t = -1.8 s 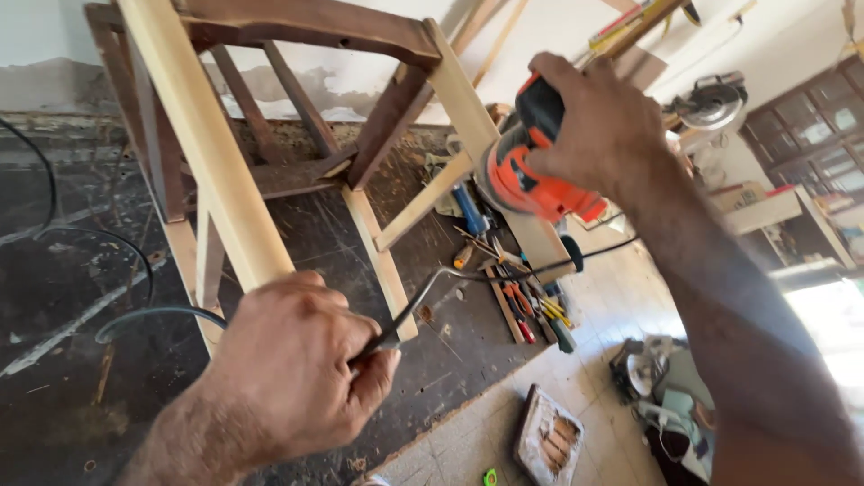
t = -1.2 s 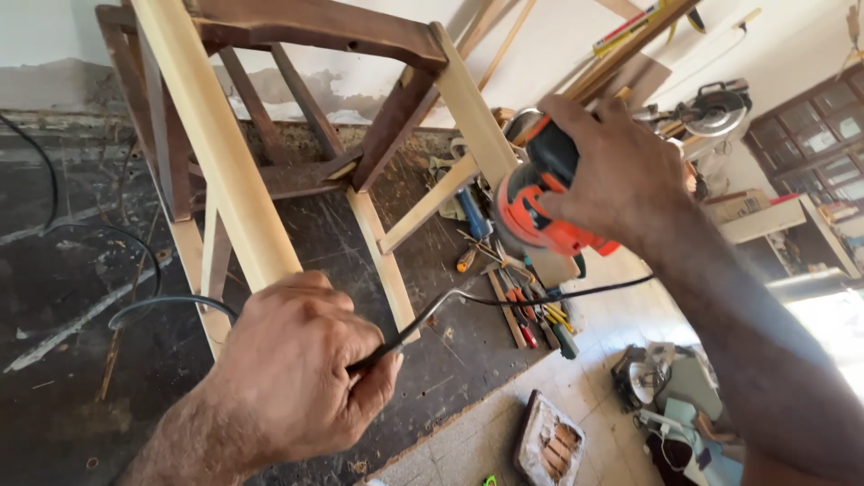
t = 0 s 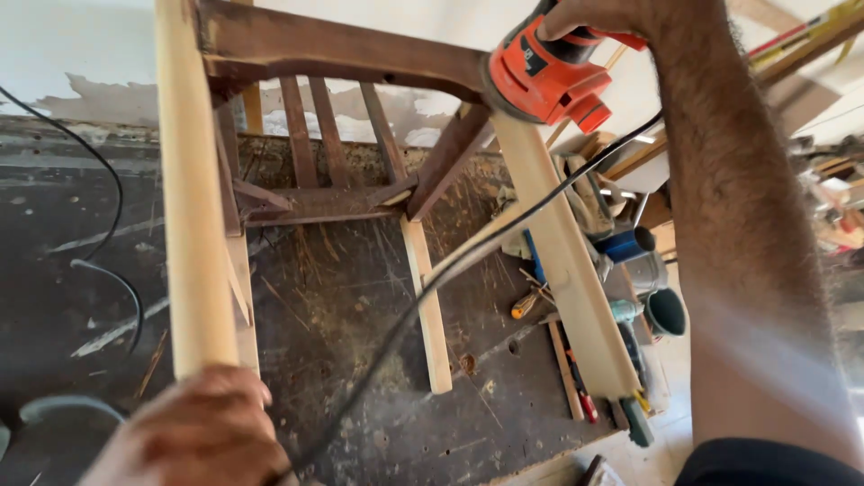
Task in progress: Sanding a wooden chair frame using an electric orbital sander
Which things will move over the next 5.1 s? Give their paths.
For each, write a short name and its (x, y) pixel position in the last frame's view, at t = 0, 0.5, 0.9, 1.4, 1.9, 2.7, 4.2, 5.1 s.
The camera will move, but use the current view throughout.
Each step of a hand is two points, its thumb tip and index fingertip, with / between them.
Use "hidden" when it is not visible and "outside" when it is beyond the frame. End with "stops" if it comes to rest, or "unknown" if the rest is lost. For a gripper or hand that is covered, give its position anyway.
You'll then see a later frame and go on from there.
orange and black orbital sander: (547, 68) (657, 262) (706, 398) (639, 166) (558, 50) (668, 217) (668, 256) (637, 170)
wooden chair frame: (337, 200) (384, 289) (421, 287) (436, 235) (384, 218) (441, 259) (428, 261) (422, 248)
left hand: (325, 473)/outside (326, 436)/(291, 410) (314, 422)/(303, 373) (246, 399)/(248, 422) (78, 406)/(80, 408) (169, 425)/(174, 364) (251, 346)/(195, 361) (216, 346)/(184, 347)
right hand: (549, 32)/(577, 20) (670, 270)/(670, 163) (699, 428)/(669, 281) (651, 165)/(643, 82) (569, 33)/outside (680, 219)/(657, 148) (675, 274)/(619, 179) (660, 175)/(653, 61)

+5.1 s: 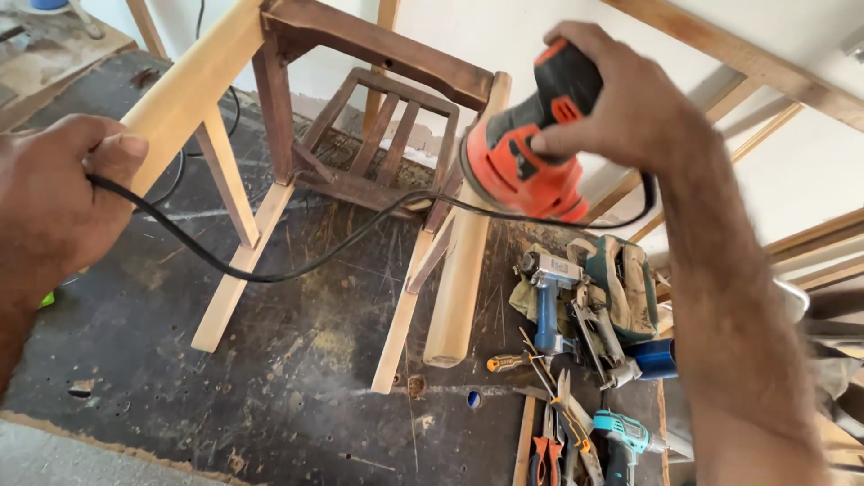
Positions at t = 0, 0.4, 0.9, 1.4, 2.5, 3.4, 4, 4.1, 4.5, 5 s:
orange and black orbital sander: (529, 149) (536, 173) (547, 77) (557, 142) (542, 95) (549, 318) (556, 279) (547, 312) (534, 223) (442, 337)
wooden chair frame: (354, 186) (368, 177) (370, 166) (374, 173) (369, 171) (367, 204) (366, 201) (365, 199) (363, 199) (308, 186)
left hand: (137, 134)/(131, 140) (127, 146)/(125, 139) (120, 159)/(117, 139) (122, 157)/(113, 138) (113, 150)/(114, 147) (137, 113)/(111, 168) (145, 116)/(124, 151) (143, 120)/(125, 154) (154, 130)/(137, 154) (174, 137)/(152, 164)
right hand: (540, 150)/(552, 47) (544, 178)/(566, 69) (556, 65)/(590, 15) (562, 148)/(588, 55) (552, 89)/(583, 30) (553, 346)/(582, 218) (562, 289)/(591, 172) (553, 334)/(574, 205) (529, 238)/(535, 134) (437, 304)/(378, 233)

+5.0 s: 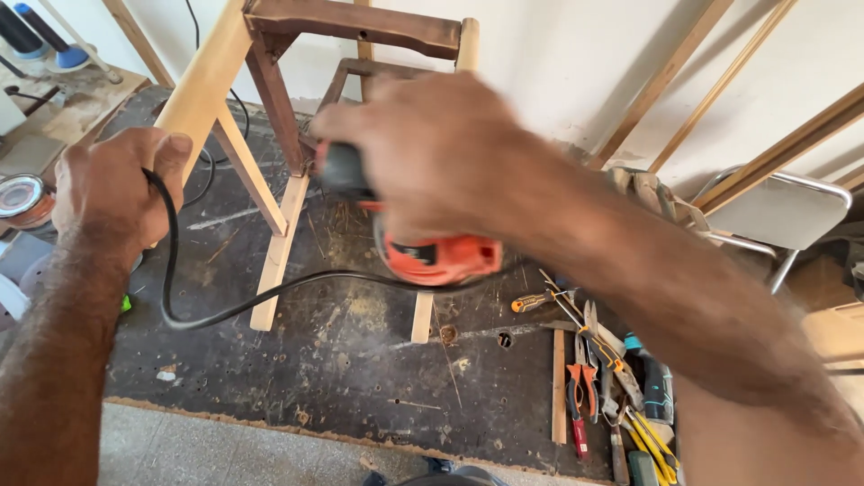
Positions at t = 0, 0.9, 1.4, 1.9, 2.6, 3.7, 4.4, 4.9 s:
orange and black orbital sander: (419, 236) (423, 179) (483, 174) (470, 96) (444, 126) (410, 192) (512, 221) (417, 149)
wooden chair frame: (304, 155) (332, 159) (355, 158) (351, 152) (350, 155) (296, 151) (347, 167) (344, 159)
left hand: (185, 128)/(174, 158) (180, 137)/(149, 131) (187, 138)/(157, 128) (177, 139)/(148, 128) (189, 151)/(152, 135) (190, 144)/(155, 126) (191, 136)/(159, 126) (189, 146)/(157, 125)
right hand: (406, 205)/(350, 160) (405, 186)/(347, 111) (478, 192)/(467, 88) (472, 107)/(452, 27) (431, 125)/(394, 48) (395, 182)/(337, 128) (529, 244)/(545, 127) (389, 139)/(348, 90)

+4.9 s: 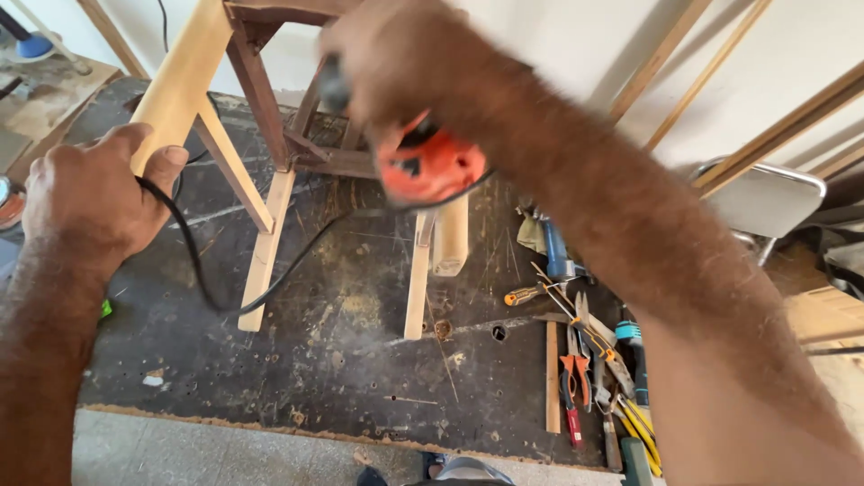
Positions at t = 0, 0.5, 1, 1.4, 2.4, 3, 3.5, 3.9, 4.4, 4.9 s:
orange and black orbital sander: (419, 151) (520, 119) (435, 78) (494, 31) outside (512, 91) outside (511, 62) (530, 128) (507, 14)
wooden chair frame: (337, 159) (344, 152) (344, 145) (345, 138) (351, 134) (353, 131) (350, 132) (350, 144) (350, 143) (354, 134)
left hand: (177, 148)/(141, 126) (193, 145)/(148, 128) (187, 164)/(137, 134) (184, 156)/(137, 143) (184, 162)/(142, 156) (178, 166)/(141, 144) (176, 163)/(143, 144) (178, 160)/(141, 148) (183, 178)/(127, 129) (186, 165)/(149, 146)
right hand: (391, 141)/(347, 91) (535, 123)/(552, 33) (420, 66)/(375, 15) (505, 12)/outside outside (527, 103)/(532, 5) outside (522, 63)/outside (546, 147)/(572, 62) (522, 2)/outside

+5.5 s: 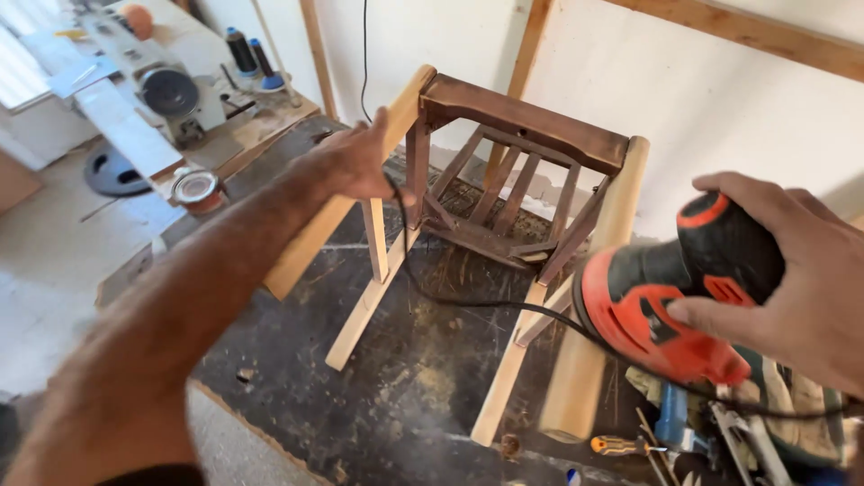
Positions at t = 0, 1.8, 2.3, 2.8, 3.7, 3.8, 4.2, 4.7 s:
orange and black orbital sander: (668, 297) hidden hidden hidden (419, 305) (413, 308) (404, 302) (312, 332)
left hand: (418, 210)/(382, 101) (267, 456)/(295, 419) (317, 458)/(339, 433) (309, 463)/(325, 443) (290, 467)/(303, 446) (291, 462)/(304, 439) (302, 459)/(317, 439) (284, 464)/(297, 443)

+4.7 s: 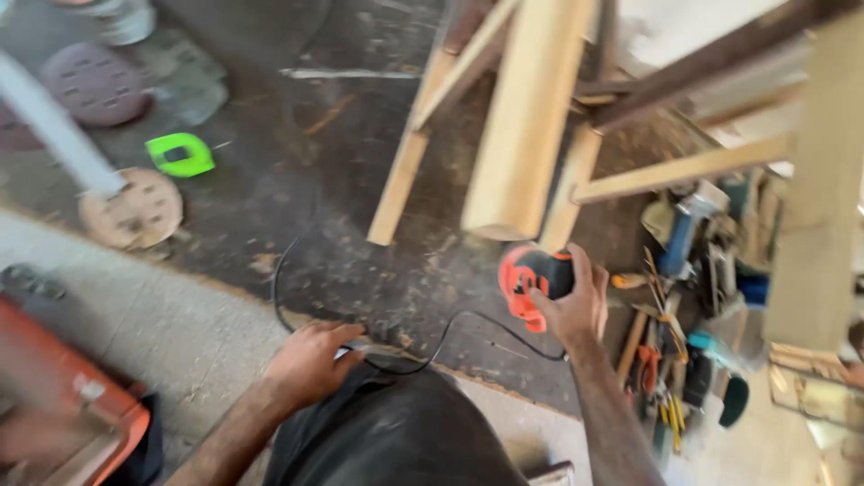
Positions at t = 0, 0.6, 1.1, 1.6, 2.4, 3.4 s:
orange and black orbital sander: (533, 281) (374, 160) (377, 230) (542, 355) (611, 384) (634, 385)
wooden chair frame: (553, 88) (553, 88) (553, 88) (553, 88) (567, 74) (518, 60)
left hand: (363, 354)/(362, 329) (317, 356)/(316, 326) (295, 356)/(293, 331) (354, 310)/(345, 286) (862, 265)/(779, 228) outside/(856, 295)
right hand: (532, 293)/(567, 247) (385, 173)/(396, 110) (367, 278)/(359, 226) (526, 363)/(573, 345) (581, 375)/(634, 365) (555, 347)/(554, 348)

